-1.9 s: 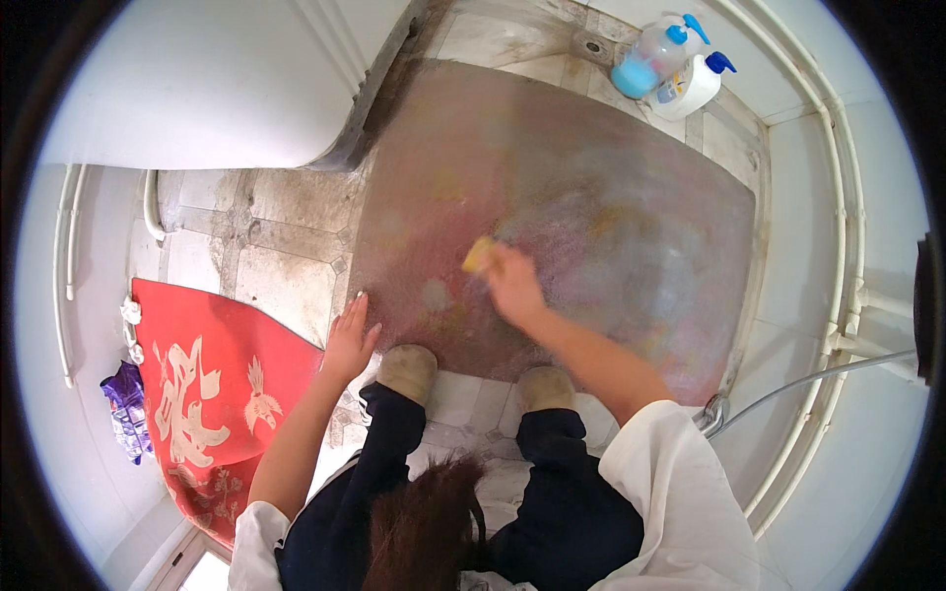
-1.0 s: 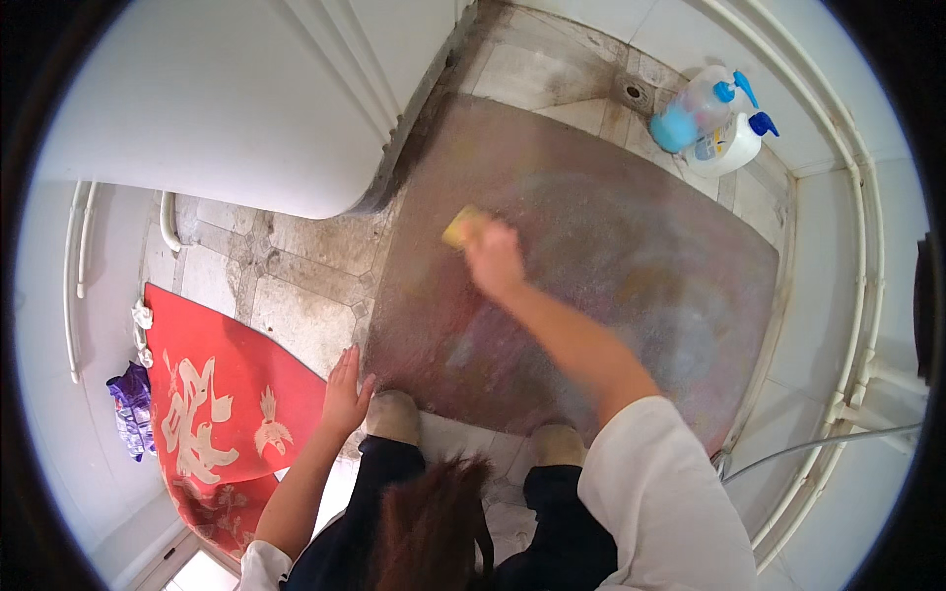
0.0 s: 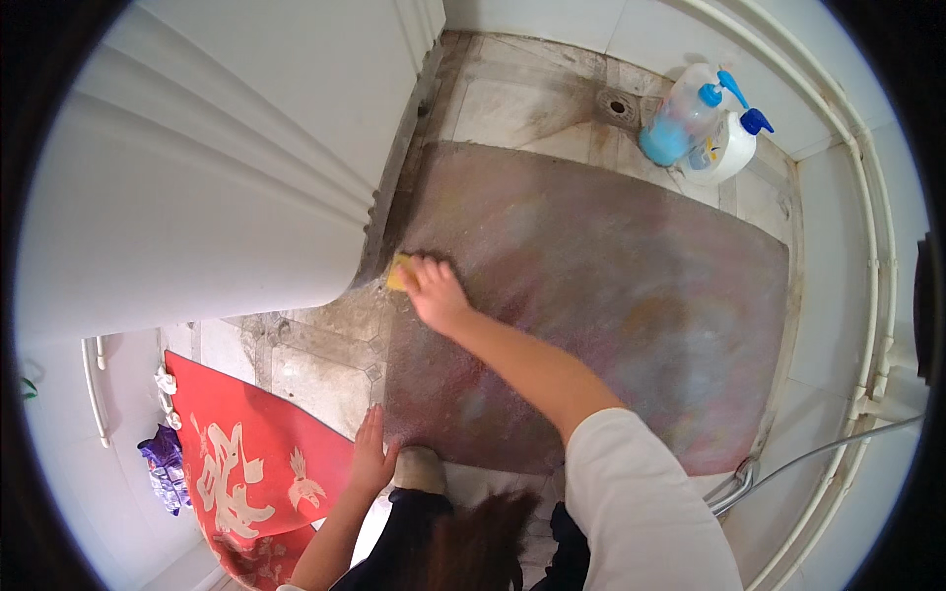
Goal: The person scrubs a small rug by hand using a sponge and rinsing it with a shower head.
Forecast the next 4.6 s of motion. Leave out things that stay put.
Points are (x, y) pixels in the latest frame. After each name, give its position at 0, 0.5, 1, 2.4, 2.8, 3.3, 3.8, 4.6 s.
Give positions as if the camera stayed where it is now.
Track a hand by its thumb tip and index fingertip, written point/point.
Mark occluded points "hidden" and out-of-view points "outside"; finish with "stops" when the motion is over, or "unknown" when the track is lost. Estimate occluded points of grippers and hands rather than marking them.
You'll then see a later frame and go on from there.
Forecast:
yellow rectangular sponge: (402, 273) (550, 188) (496, 162) (432, 182) (426, 317) (409, 324) (437, 305) (408, 372)
left hand: (396, 442)/(377, 408) (399, 444)/(380, 411) (404, 445)/(388, 412) (410, 463)/(396, 429) (417, 461)/(404, 429) (404, 455)/(393, 431) (371, 449)/(363, 431) (367, 451)/(359, 435)
right hand: (421, 283)/(409, 257) (547, 203)/(555, 184) (487, 184)/(489, 159) (447, 199)/(430, 178) (446, 323)/(427, 305) (425, 341)/(405, 320) (443, 333)/(428, 310) (435, 380)/(411, 366)

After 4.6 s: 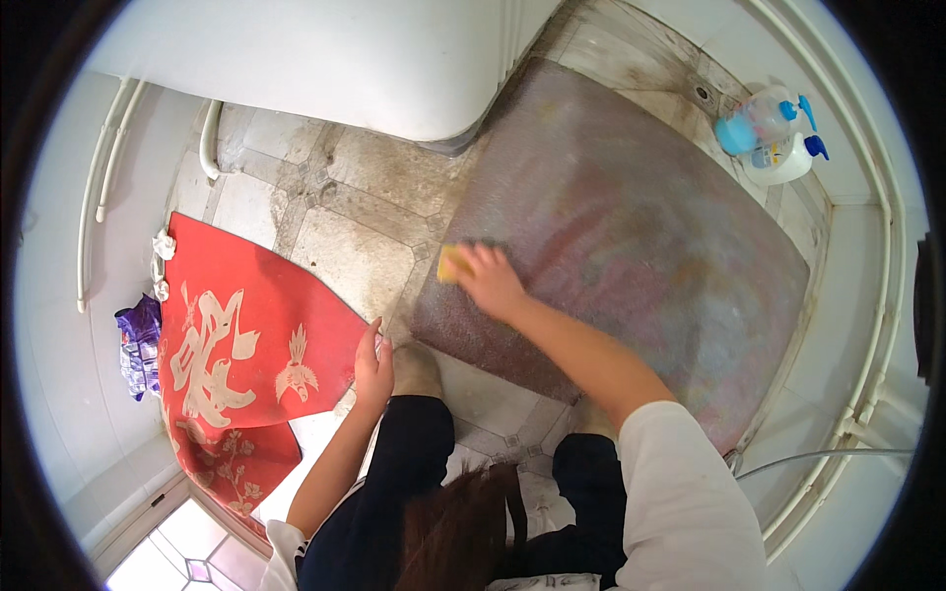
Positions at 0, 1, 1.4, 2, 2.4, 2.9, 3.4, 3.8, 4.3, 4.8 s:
yellow rectangular sponge: (451, 264) (652, 208) (490, 302) (730, 295) (588, 253) (736, 378) (695, 339) (746, 405) (651, 279) (757, 365)
left hand: (386, 339)/(379, 322) (396, 340)/(383, 315) (403, 339)/(390, 312) (400, 342)/(388, 315) (457, 340)/(460, 291) (548, 275)/(487, 243) (533, 267)/(471, 235) (526, 268)/(465, 236) unknown
right hand: (476, 279)/(456, 258) (636, 223)/(645, 206) (511, 317)/(492, 300) (719, 296)/(737, 288) (593, 275)/(594, 253) (726, 374)/(733, 374) (693, 353)/(700, 343) (737, 404)/(748, 406) (647, 302)/(658, 279) (748, 364)/(759, 366)

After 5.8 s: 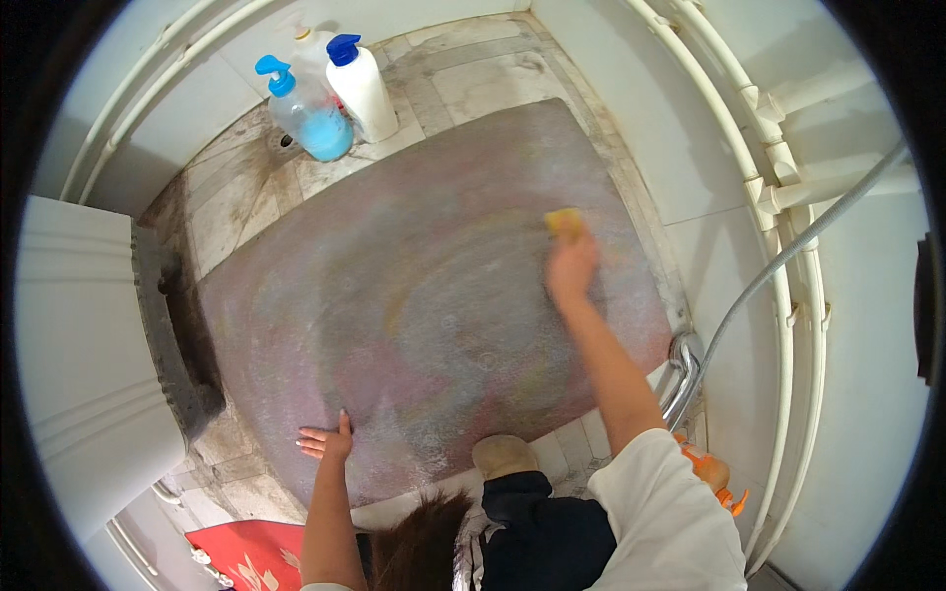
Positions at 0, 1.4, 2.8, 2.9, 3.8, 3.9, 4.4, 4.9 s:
yellow rectangular sponge: (565, 225) (535, 228) (543, 127) (537, 127) (560, 141) (522, 142) (583, 139) (598, 339)
right hand: (557, 238)/(568, 219) (531, 248)/(545, 218) (520, 130)/(534, 114) (513, 131)/(525, 114) (544, 146)/(554, 129) (512, 152)/(519, 134) (570, 151)/(574, 132) (591, 347)/(585, 326)

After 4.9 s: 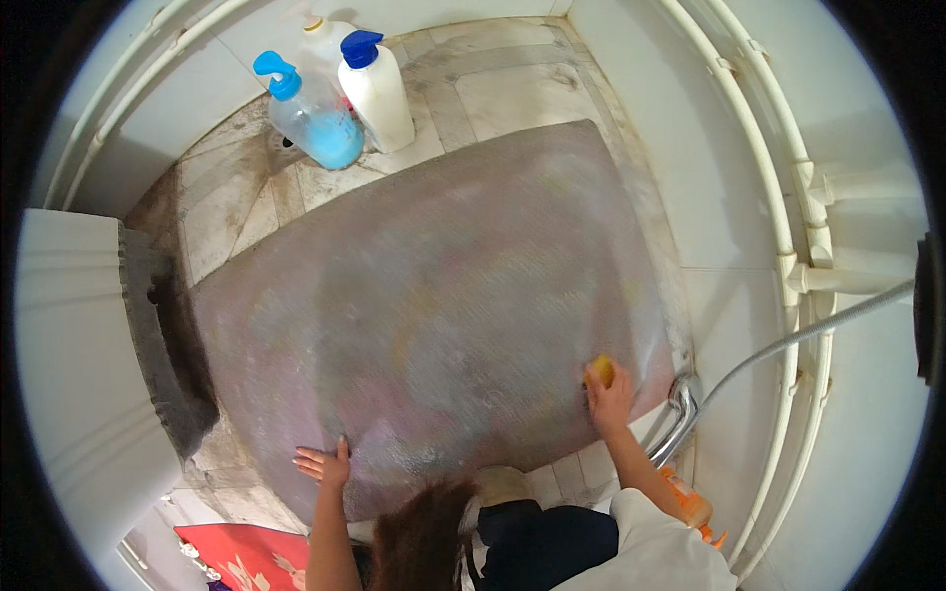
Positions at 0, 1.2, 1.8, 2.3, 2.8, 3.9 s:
yellow rectangular sponge: (600, 372) (595, 398) (582, 401) (551, 409) (629, 392) (642, 429)
left hand: (342, 439)/(293, 449) (337, 489)/(297, 449) (343, 477)/(311, 450) unknown
right hand: (593, 380)/(590, 361) (579, 398)/(591, 380) (562, 399)/(571, 386) (539, 415)/(547, 394) (615, 395)/(645, 376) (601, 502)/(620, 487)

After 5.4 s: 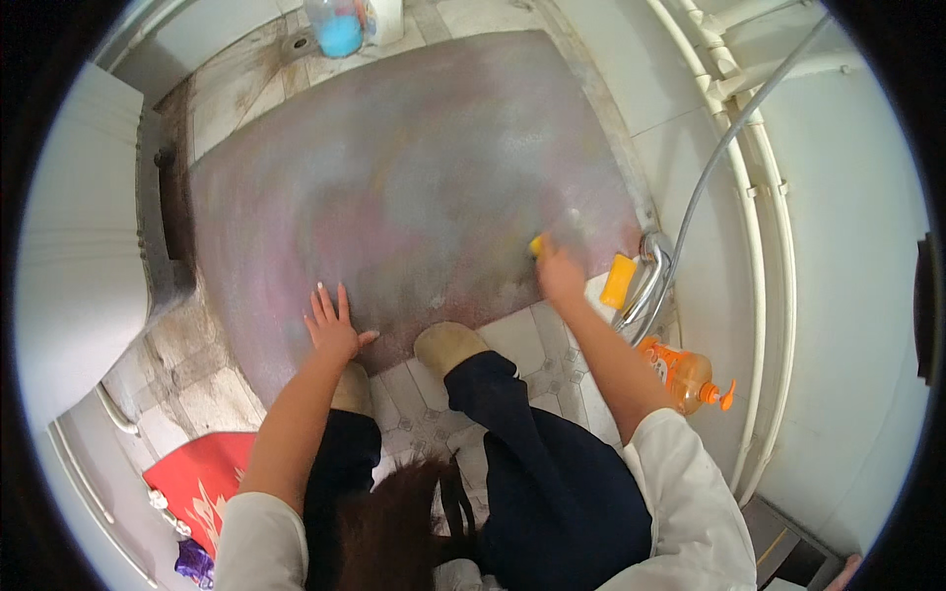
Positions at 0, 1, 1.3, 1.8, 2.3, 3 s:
yellow scrub brush: (542, 253) (503, 259) (495, 305) (489, 261) (503, 217) (483, 236)
right hand: (538, 268)/(540, 239) (508, 284)/(502, 255) (503, 311)/(492, 281) (500, 285)/(478, 260) (505, 242)/(498, 216) (491, 256)/(485, 227)

